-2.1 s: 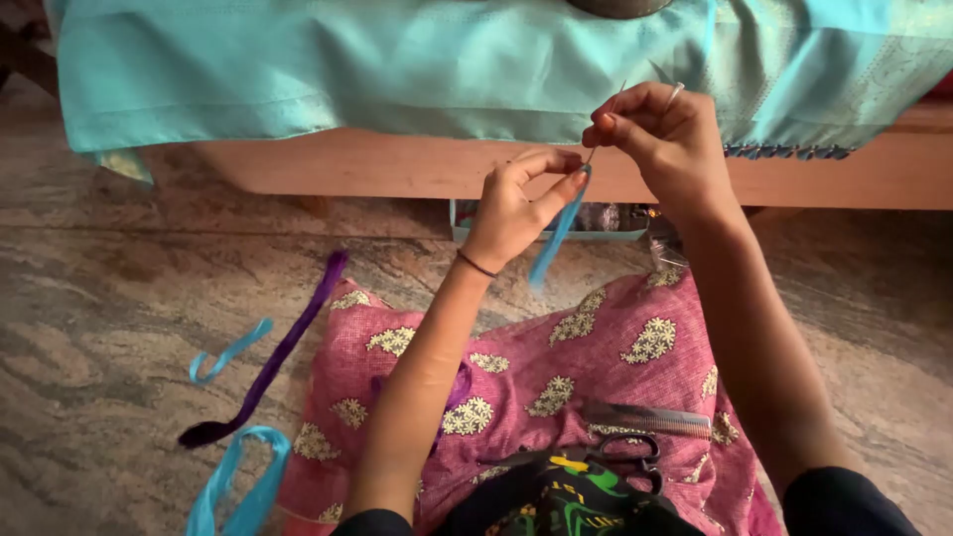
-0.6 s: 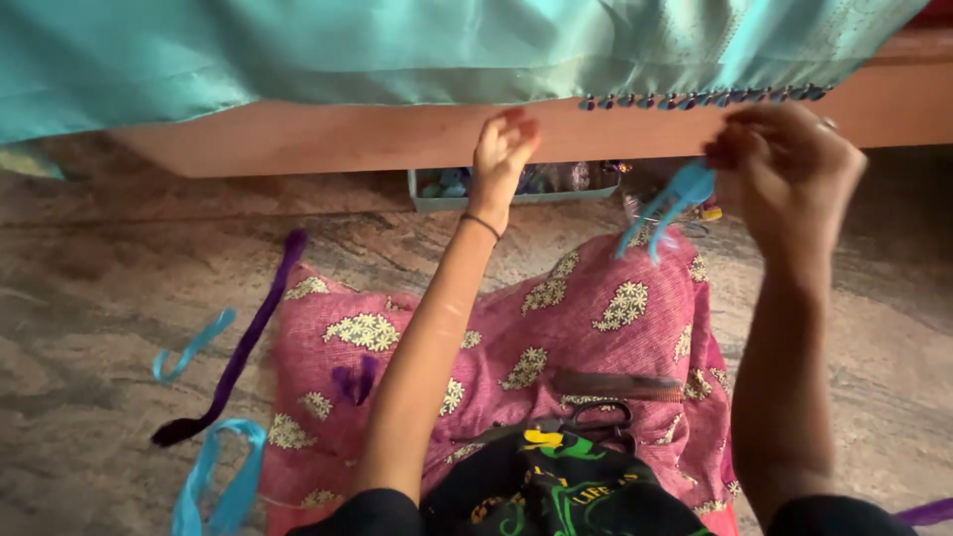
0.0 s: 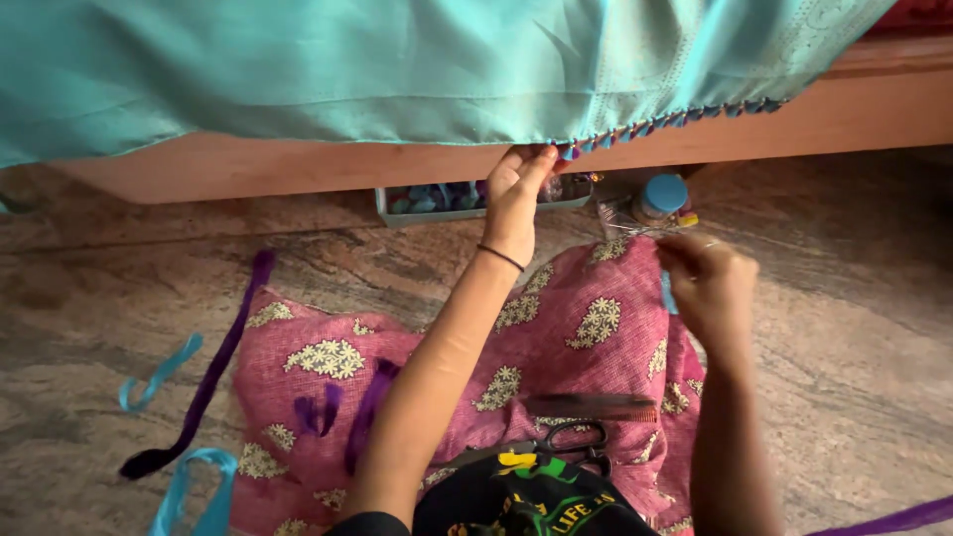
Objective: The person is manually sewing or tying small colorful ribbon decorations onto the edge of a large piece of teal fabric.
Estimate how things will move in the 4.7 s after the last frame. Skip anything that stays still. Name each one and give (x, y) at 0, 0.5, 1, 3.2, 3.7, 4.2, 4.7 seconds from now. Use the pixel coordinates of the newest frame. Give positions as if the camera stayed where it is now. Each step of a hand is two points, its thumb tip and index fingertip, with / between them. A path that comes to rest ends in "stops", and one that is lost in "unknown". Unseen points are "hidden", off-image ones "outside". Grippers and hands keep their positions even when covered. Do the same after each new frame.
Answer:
light blue thread bundle on a needle: (669, 292) (615, 302) (626, 298) (656, 298) stops
purple thread bundle on a needle: (368, 409) (368, 409) (368, 409) (368, 409) (368, 409) (368, 409) (345, 436)
large teal fabric with tassels: (432, 71) (428, 74) (422, 60) (358, 41) (397, 92) (578, 110) (529, 106)
left hand: (549, 151)/(554, 147) (535, 151)/(539, 146) (540, 155)/(542, 148) (557, 147)/(563, 160) (557, 163)/(562, 168) (384, 274)/(391, 262) (240, 425)/(250, 413)
right hand: (667, 248)/(666, 236) (620, 283)/(614, 275) (598, 335)/(587, 314) unknown

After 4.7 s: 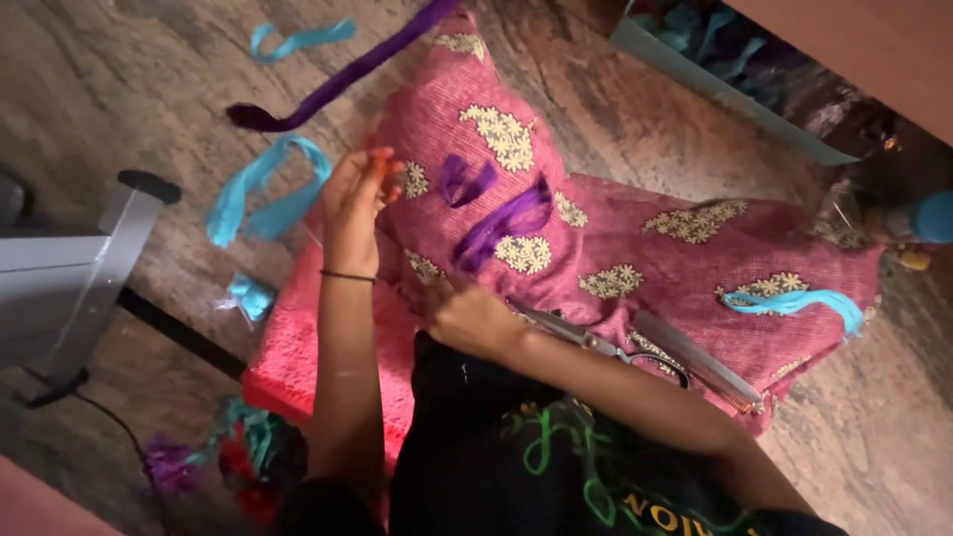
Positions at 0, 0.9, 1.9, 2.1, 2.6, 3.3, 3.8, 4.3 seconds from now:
purple thread bundle on a needle: (499, 226) hidden hidden hidden hidden hidden hidden outside
left hand: (377, 155)/(386, 151) (904, 42)/(869, 65) outside (951, 61)/(948, 76) (945, 63)/outside outside/(933, 83) outside/(940, 78) outside/(947, 79)
right hand: (445, 319)/(446, 302) (866, 130)/(871, 121) (920, 108)/(947, 86) (923, 107)/outside (926, 107)/outside (903, 115)/(908, 108) (915, 113)/(916, 113) outside

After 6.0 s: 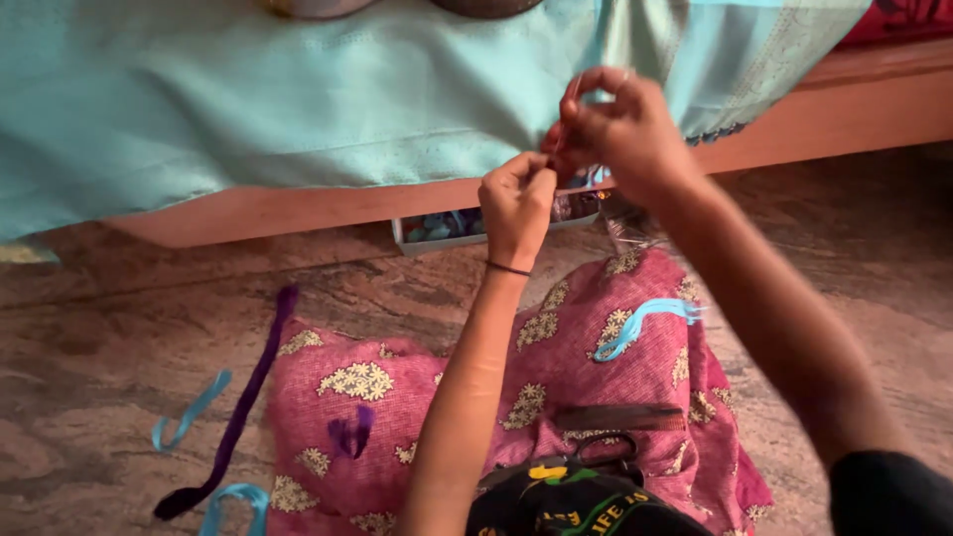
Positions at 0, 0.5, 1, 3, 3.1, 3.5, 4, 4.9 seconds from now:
purple thread bundle on a needle: (557, 167) (566, 130) (574, 98) (561, 107) (563, 106) (542, 229) (533, 202) (538, 189)
left hand: (544, 170)/(558, 167) (547, 169)/(576, 171) (544, 182)/(523, 182) (524, 175)/(529, 174) (522, 174)/(527, 174) (527, 177)/(531, 179) (526, 185)/(534, 190) (524, 186)/(535, 193)

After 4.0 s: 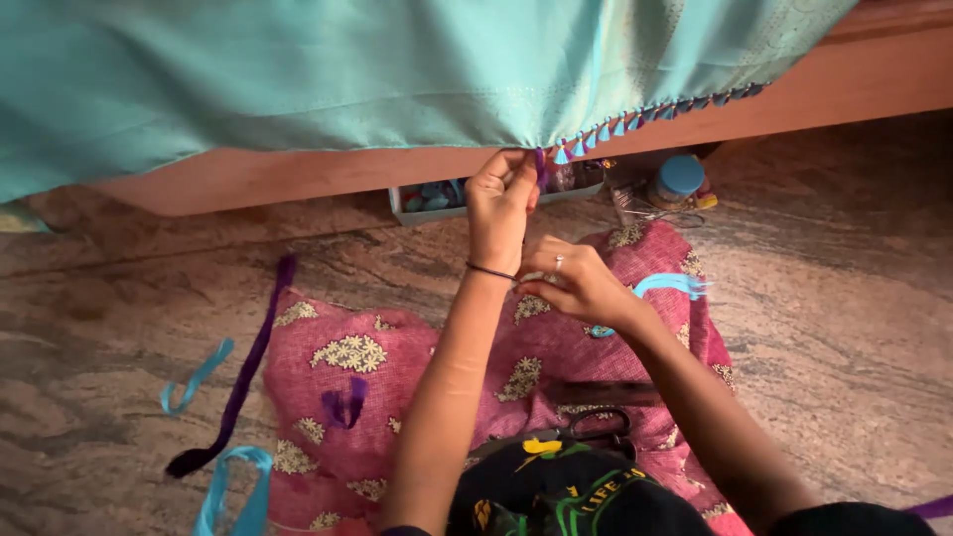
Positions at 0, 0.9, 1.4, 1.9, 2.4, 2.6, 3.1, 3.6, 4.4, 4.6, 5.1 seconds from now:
purple thread bundle on a needle: (539, 176) (546, 162) (560, 194) (549, 173) (567, 181) (565, 207) (606, 190) (628, 188) (565, 210) (553, 185) (553, 164)
large teal fabric with tassels: (417, 74) (428, 70) (432, 88) (440, 72) (444, 74) (434, 59) (442, 98) (437, 82) (441, 58) (437, 51) (435, 47)
left hand: (533, 158)/(541, 162) (531, 158)/(542, 166) (541, 152)/(551, 156) (542, 149)/(554, 161) (561, 147)/(574, 155) (561, 147)/(572, 160) (529, 143)/(544, 141) (559, 153)/(570, 148) (555, 152)/(568, 148) (553, 154)/(566, 159) (548, 166)/(554, 160)
right hand: (526, 291)/(524, 275) (542, 176)/(529, 176) (582, 241)/(580, 221) (598, 353)/(592, 345) (550, 259)/(571, 191) (552, 267)/(550, 242) (693, 250)/(637, 246) (707, 248)/(668, 238) (590, 309)/(570, 275) (566, 268)/(548, 245) (558, 144)/(550, 159)

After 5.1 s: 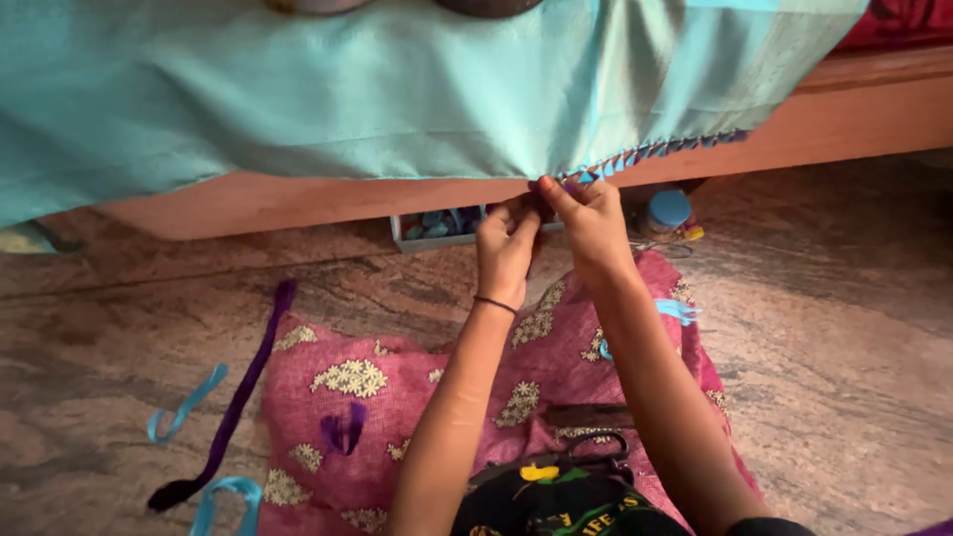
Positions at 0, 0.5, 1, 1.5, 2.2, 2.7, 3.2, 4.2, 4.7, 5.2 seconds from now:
light blue thread bundle on a needle: (666, 307) (666, 307) (642, 316) (644, 312) (561, 242) (552, 235) (551, 244) (553, 255) stops
purple thread bundle on a needle: (538, 201) (538, 215) (544, 213) (545, 236) (542, 243) (546, 190) stops
large teal fabric with tassels: (424, 92) (433, 118) (426, 159) (425, 160) (441, 152) (438, 147) (434, 134) (432, 109) stops
left hand: (532, 203)/(538, 197) (543, 186)/(548, 194) (549, 186)/(544, 180) (549, 186)/(544, 182) (548, 188)/(539, 186) (552, 195)/(546, 191) stops
right hand: (542, 183)/(534, 196) (547, 208)/(538, 208) (628, 337)/(618, 325) (597, 385)/(592, 370) (554, 193)/(552, 188) (552, 194)/(552, 191) (553, 196)/(550, 191) (555, 195)/(550, 196) stops

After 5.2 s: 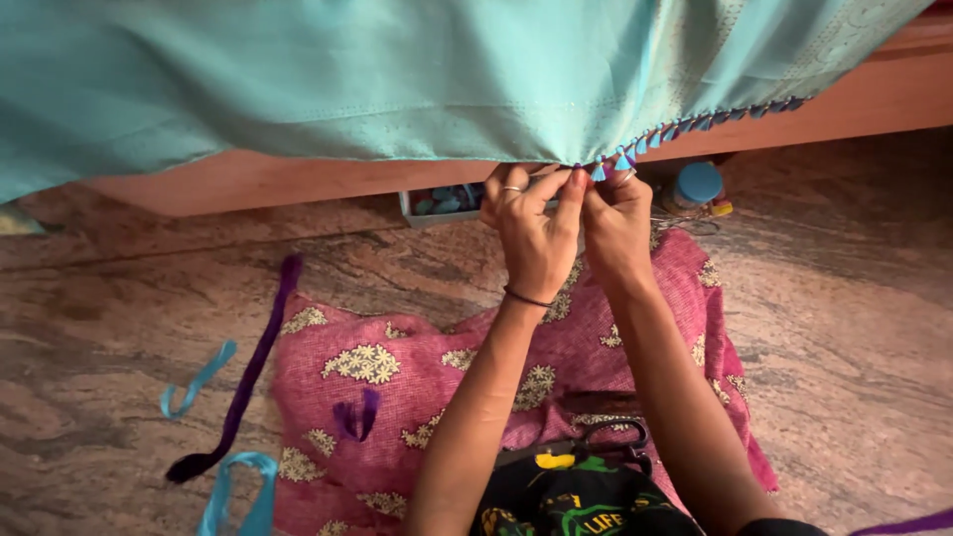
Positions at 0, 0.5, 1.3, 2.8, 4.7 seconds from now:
light blue thread bundle on a needle: (582, 236) (582, 234) (603, 229) (637, 192) (636, 103)
purple thread bundle on a needle: (576, 167) (578, 170) (584, 172) (620, 174) (582, 227)
large teal fabric with tassels: (454, 80) (457, 88) (461, 79) (453, 77) (436, 67)
left hand: (583, 175)/(576, 173) (584, 180)/(578, 175) (586, 180)/(584, 176) (617, 187)/(621, 169) (593, 179)/(603, 180)
right hand: (579, 176)/(571, 177) (580, 176)/(574, 172) (633, 171)/(643, 154) (676, 129)/(685, 115) outside

